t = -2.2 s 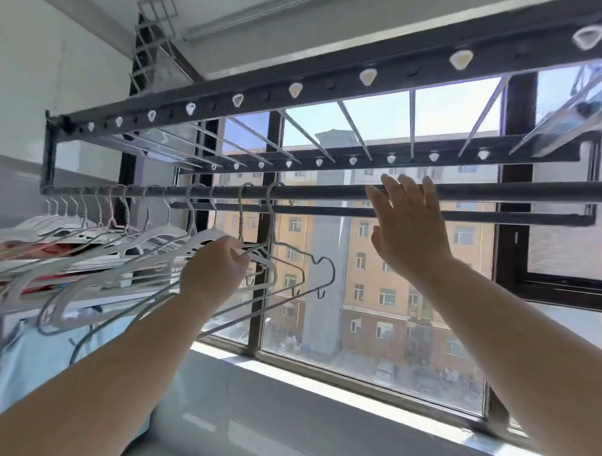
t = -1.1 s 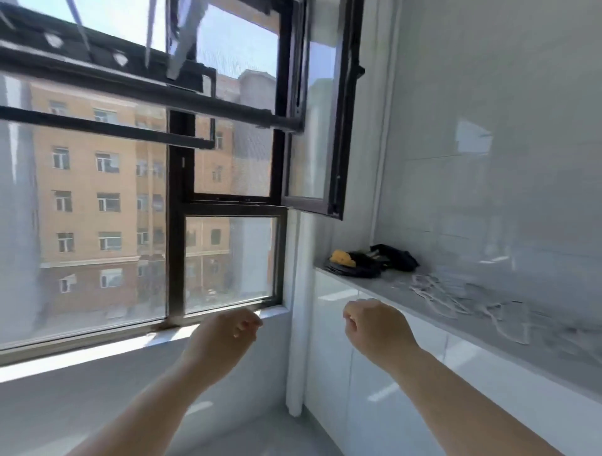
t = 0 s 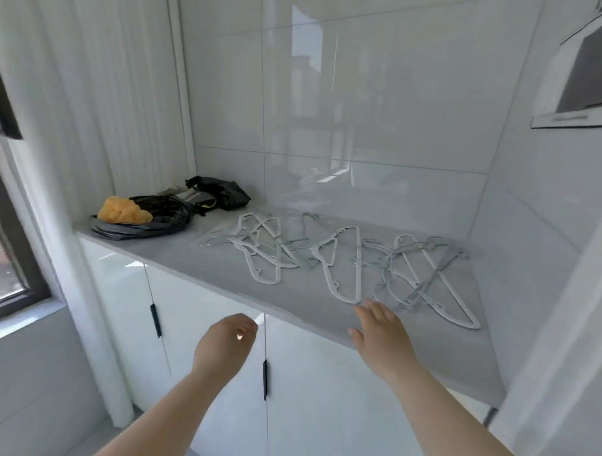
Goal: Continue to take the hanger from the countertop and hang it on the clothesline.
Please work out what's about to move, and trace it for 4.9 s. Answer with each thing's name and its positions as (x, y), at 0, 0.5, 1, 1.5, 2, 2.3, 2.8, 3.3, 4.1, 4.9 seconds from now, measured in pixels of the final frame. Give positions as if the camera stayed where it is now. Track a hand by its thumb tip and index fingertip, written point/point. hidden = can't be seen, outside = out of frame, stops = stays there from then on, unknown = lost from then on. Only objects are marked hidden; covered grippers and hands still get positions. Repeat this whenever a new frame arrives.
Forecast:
green wire hanger: (259, 244) (259, 244) (264, 247) (257, 251) (252, 256) (249, 265) (232, 270) (197, 260) (106, 292) hidden
green wire hanger: (334, 246) (334, 246) (334, 246) (334, 246) (334, 246) (334, 246) (325, 254) (335, 259) hidden hidden
left hand: (250, 322)/(258, 326) (290, 253)/(282, 244) (291, 262)/(283, 266) (238, 270)/(235, 262) (235, 260)/(238, 268) (228, 284)/(231, 286) (200, 293)/(209, 293) (172, 284)/(182, 283) outside unknown
right hand: (348, 318)/(352, 292) (334, 321)/(345, 329) (335, 324)/(345, 334) (333, 348)/(348, 330) (333, 319)/(342, 296) (340, 282)/(342, 269) (349, 266)/(344, 266) (362, 272)/(358, 274) (143, 196)/(132, 165) unknown

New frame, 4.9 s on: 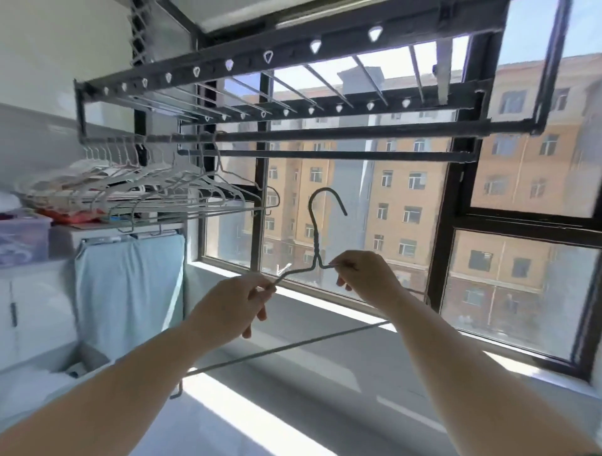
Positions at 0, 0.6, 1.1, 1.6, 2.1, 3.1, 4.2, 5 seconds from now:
green wire hanger: (310, 306) (244, 238) (248, 191) (267, 208) (273, 213) hidden hidden hidden
left hand: (275, 286)/(279, 294) (204, 206)/(207, 213) (204, 171)/(209, 173) (213, 183)/(217, 184) (211, 179)/(210, 174) (455, 296)/(456, 307) outside outside
right hand: (340, 264)/(326, 266) (243, 200)/(236, 194) (260, 144)/(256, 129) (259, 149)/(256, 130) (252, 153)/(251, 133) (547, 310)/(541, 310) unknown

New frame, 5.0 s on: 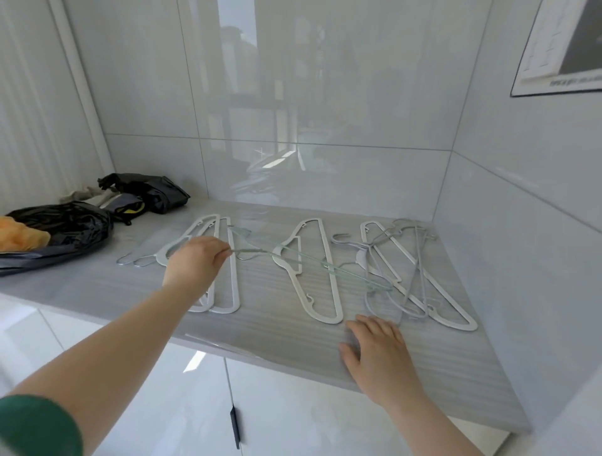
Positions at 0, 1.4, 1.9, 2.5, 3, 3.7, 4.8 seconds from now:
right hand: (338, 343)/(344, 319) outside unknown

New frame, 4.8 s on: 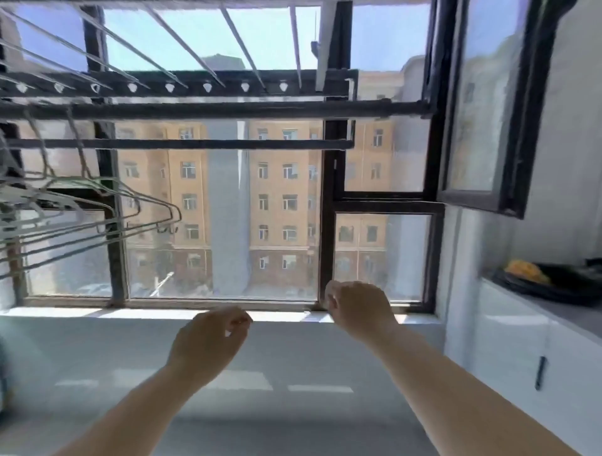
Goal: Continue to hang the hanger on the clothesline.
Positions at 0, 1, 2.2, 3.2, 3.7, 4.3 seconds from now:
white plastic hanger: outside outside outside outside outside (344, 331)
left hand: (245, 314)/(253, 315) outside outside outside (561, 362)/(591, 362) (288, 328)/(287, 351)
right hand: (330, 290)/(327, 291) outside outside outside outside (363, 321)/(358, 282)

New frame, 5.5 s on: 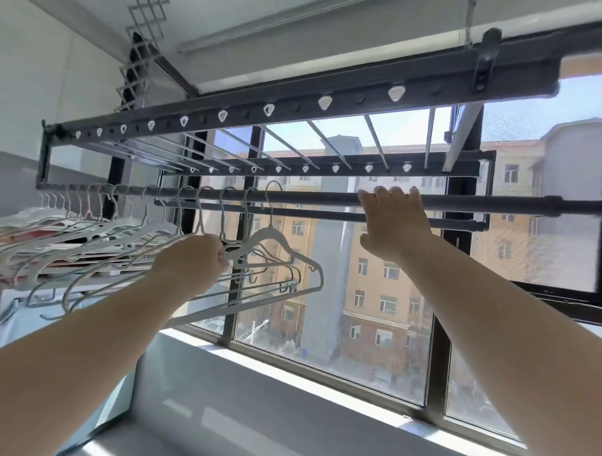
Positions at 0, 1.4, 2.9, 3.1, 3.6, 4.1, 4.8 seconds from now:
white plastic hanger: (263, 271) (255, 283) stops
left hand: (224, 252)/(219, 264) outside unknown
right hand: (361, 224)/(358, 183) outside unknown

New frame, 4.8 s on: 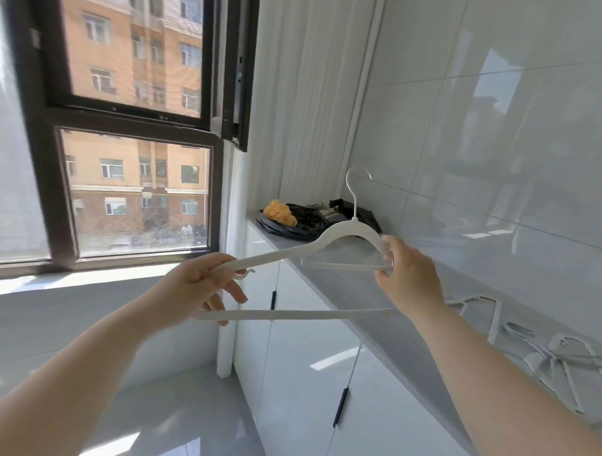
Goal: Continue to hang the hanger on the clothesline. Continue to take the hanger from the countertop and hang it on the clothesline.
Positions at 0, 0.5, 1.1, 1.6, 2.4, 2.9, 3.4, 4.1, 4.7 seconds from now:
white plastic hanger: (334, 268) (55, 300) hidden hidden hidden hidden hidden hidden hidden
left hand: (230, 268)/(244, 275) outside unknown
right hand: (380, 264)/(383, 237) (130, 243)/(137, 215) unknown

